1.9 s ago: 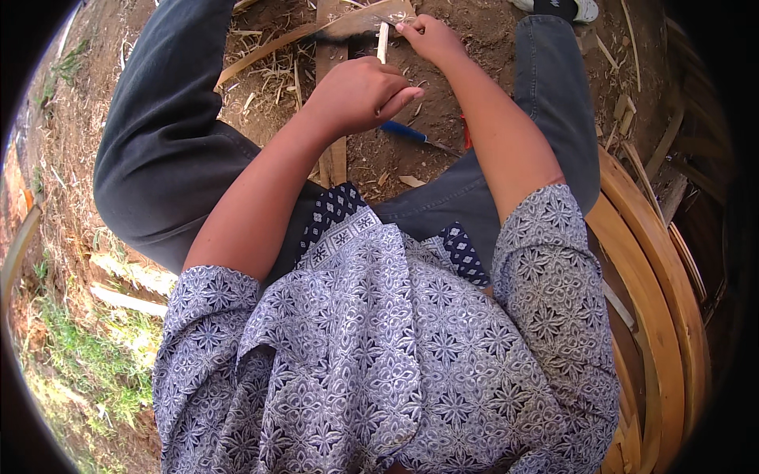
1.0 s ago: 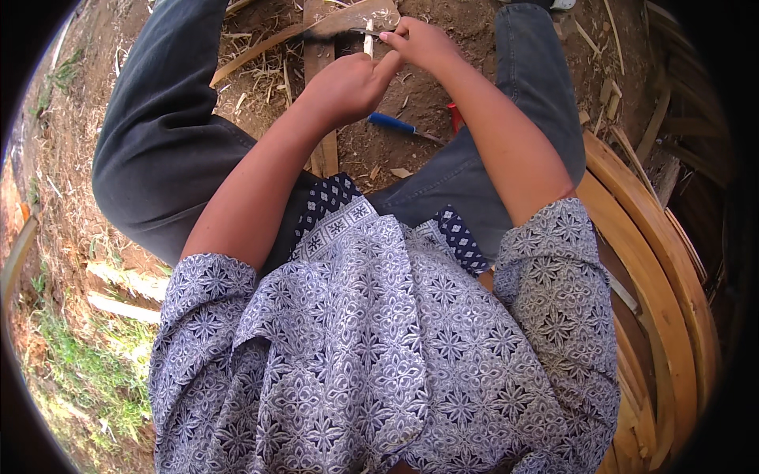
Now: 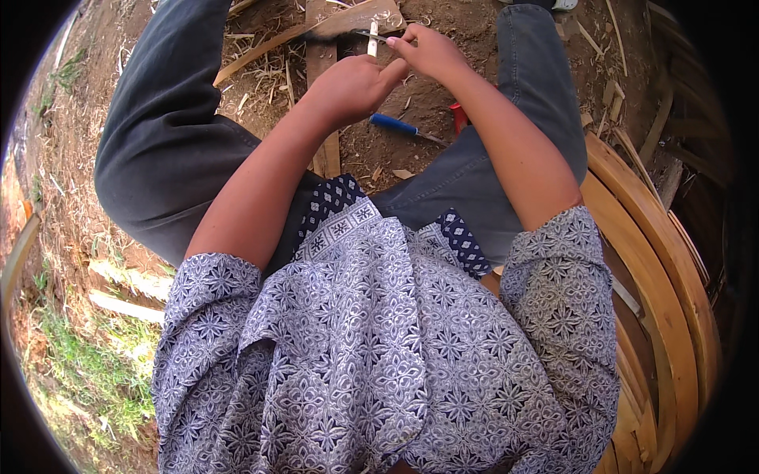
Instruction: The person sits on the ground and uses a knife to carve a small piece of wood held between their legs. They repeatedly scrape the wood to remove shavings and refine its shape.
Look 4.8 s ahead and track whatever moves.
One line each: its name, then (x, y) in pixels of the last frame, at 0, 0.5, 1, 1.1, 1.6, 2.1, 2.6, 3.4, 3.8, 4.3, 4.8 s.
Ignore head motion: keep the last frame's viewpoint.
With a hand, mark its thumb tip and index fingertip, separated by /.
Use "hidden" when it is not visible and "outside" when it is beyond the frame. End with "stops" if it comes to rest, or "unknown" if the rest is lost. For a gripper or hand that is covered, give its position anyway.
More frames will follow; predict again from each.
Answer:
small pale wooden stick: (372, 46) (372, 45) (370, 42) (366, 42) (367, 45) (368, 42) (367, 38) (373, 40) (372, 35) (371, 38) (373, 30)
metal carving knife: (382, 38) (381, 23) (387, 36) (379, 37) (374, 33) (370, 22) (373, 30) (379, 24) (367, 38) (369, 28) (369, 15)
left hand: (392, 83)/(399, 73) (393, 84)/(396, 75) (385, 69)/(390, 59) (383, 69)/(387, 59) (385, 71)/(387, 61) (387, 65)/(388, 55) (380, 68)/(380, 60) (383, 71)/(384, 65) (382, 67)/(380, 61) stops
right hand: (389, 44)/(403, 45) (385, 30)/(400, 35) (389, 44)/(405, 45) (384, 45)/(401, 48) (377, 36)/(393, 37) (375, 27)/(390, 28) (375, 34)/(389, 38) (382, 28)/(396, 36) (376, 42)/(395, 48) (374, 31)/(393, 39) (368, 22)/(384, 27)

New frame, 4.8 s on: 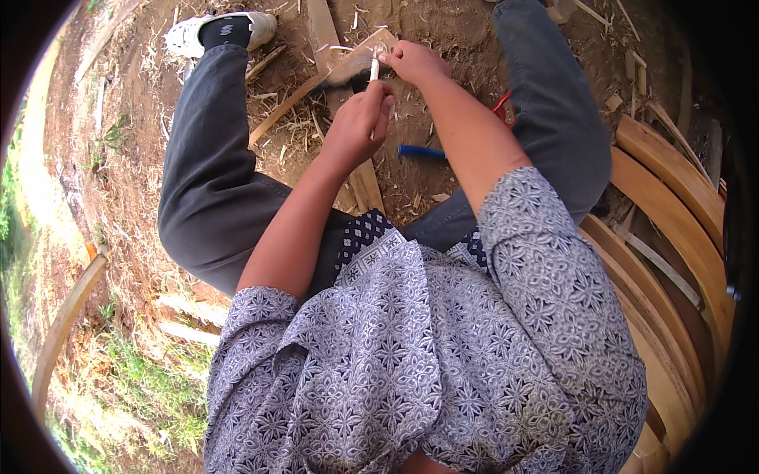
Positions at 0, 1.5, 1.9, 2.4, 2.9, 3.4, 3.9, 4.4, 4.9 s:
small pale wooden stick: (374, 73) (378, 89) (375, 82) (345, 76) (339, 66) (335, 68) (335, 71) (332, 73) (335, 82)
metal carving knife: (377, 55) (384, 65) (382, 62) (394, 81) (391, 79) (351, 67) (362, 67) (369, 68) (369, 72)
left hand: (389, 104)/(387, 99) (398, 121)/(398, 113) (397, 111)/(393, 100) (349, 68)/(348, 71) (337, 63)/(327, 74) (336, 63)/(323, 73) (333, 67)/(320, 77) (334, 70)/(323, 80) (343, 79)/(332, 81)
right hand: (378, 62)/(394, 63) (390, 68)/(407, 67) (385, 63)/(406, 64) (394, 94)/(396, 81) (389, 89)/(389, 79) (366, 82)/(371, 73) (366, 76)/(370, 72) (376, 80)/(381, 76) (376, 79)/(379, 78)

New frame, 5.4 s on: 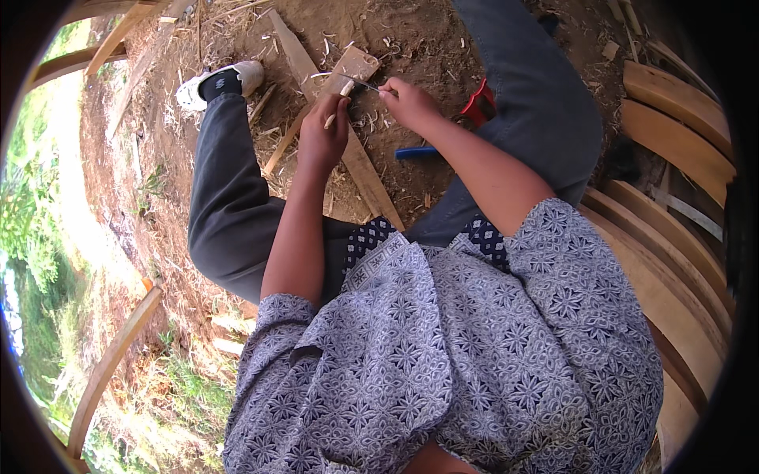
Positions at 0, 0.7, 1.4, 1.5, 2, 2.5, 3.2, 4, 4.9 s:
left hand: (344, 101)/(344, 102) (350, 105)/(350, 106) (358, 106)/(356, 109) (345, 101)/(346, 105) (357, 103)/(354, 106) (359, 102)/(356, 105) (353, 97)/(350, 102) (353, 96)/(350, 99) (360, 101)/(356, 107)
right hand: (381, 94)/(385, 92) (379, 94)/(383, 92) (385, 86)/(389, 84) (381, 89)/(385, 86) (382, 87)/(388, 83) (392, 86)/(396, 82) (386, 82)/(391, 76) stops

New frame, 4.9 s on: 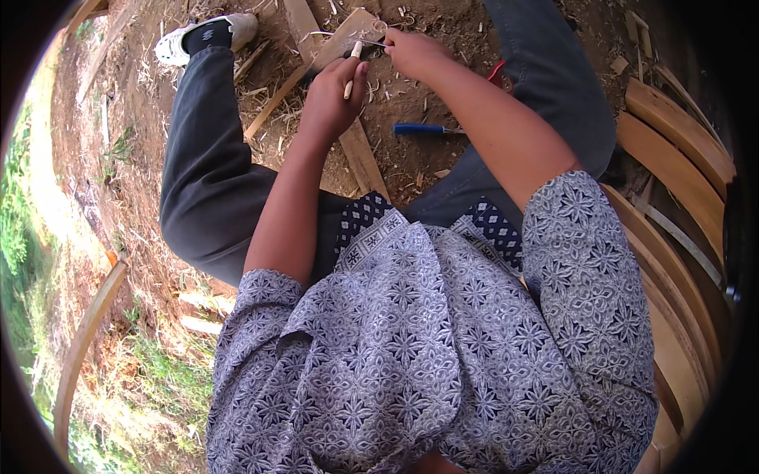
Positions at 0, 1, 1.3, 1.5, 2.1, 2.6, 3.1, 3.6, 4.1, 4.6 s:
small pale wooden stick: (352, 69) (356, 73) (351, 74) (350, 72) (331, 65) (340, 68) (335, 64) (347, 67) stops
left hand: (366, 67)/(360, 72) (373, 76)/(364, 80) (368, 73)/(364, 73) (366, 70)/(364, 71) (334, 52)/(341, 76) (349, 56)/(348, 73) (339, 59)/(342, 64) (357, 60)/(354, 65) (354, 62)/(351, 66) (361, 64)/(353, 70)

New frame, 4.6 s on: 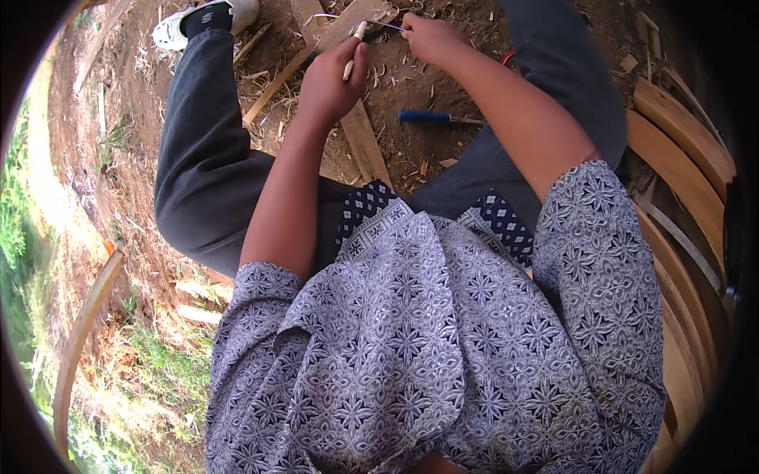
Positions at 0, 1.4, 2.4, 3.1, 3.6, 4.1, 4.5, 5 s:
small pale wooden stick: (355, 51) (355, 56) (341, 51) (336, 44) (346, 48) (329, 26) (334, 29) (341, 33)
metal carving knife: (395, 27) (390, 37) (385, 35) (390, 30) (385, 31) (387, 28) (394, 31) (372, 45)
left hand: (368, 48)/(359, 54) (370, 51)/(365, 55) (348, 35)/(348, 53) (334, 33)/(344, 57) (354, 37)/(351, 53) (294, 24)/(314, 25) (295, 36)/(303, 38) (326, 37)/(332, 42)
right hand: (406, 35)/(408, 30) (399, 41)/(401, 36) (393, 40)/(396, 34) (397, 36)/(401, 34) (394, 37)/(397, 32) (404, 37)/(403, 28) (400, 39)/(402, 36) (380, 52)/(379, 49)

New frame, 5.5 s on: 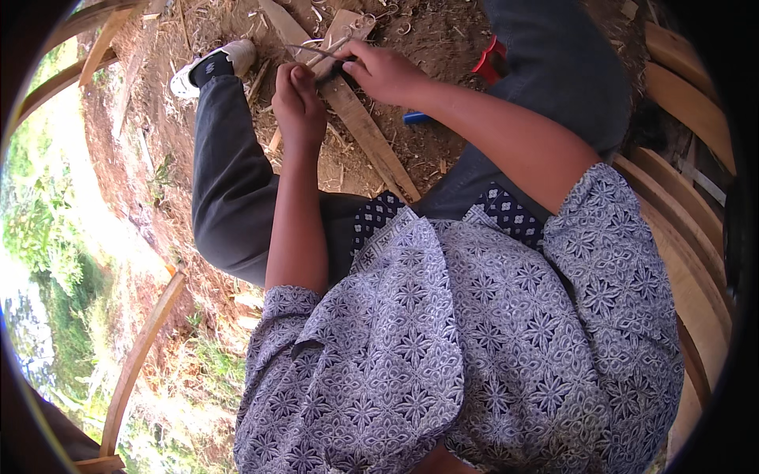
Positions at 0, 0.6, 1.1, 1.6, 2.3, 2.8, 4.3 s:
small pale wooden stick: (325, 55) (317, 52) (315, 60) (317, 51) (311, 50) (311, 48) (310, 55)
metal carving knife: (333, 56) (330, 53) (314, 54) (317, 57) (349, 48) (374, 44) (338, 44)
left hand: (300, 67)/(307, 72) (283, 62)/(294, 70) (292, 60)/(301, 65) (294, 61)/(301, 65) (302, 65)/(302, 44) (295, 66)/(292, 38) (294, 59)/(300, 44)
right hand: (344, 65)/(340, 54) (343, 64)/(343, 50) (334, 66)/(335, 54) (332, 67)/(333, 57) (360, 57)/(360, 49) (376, 51)/(379, 48) (360, 60)/(351, 48)

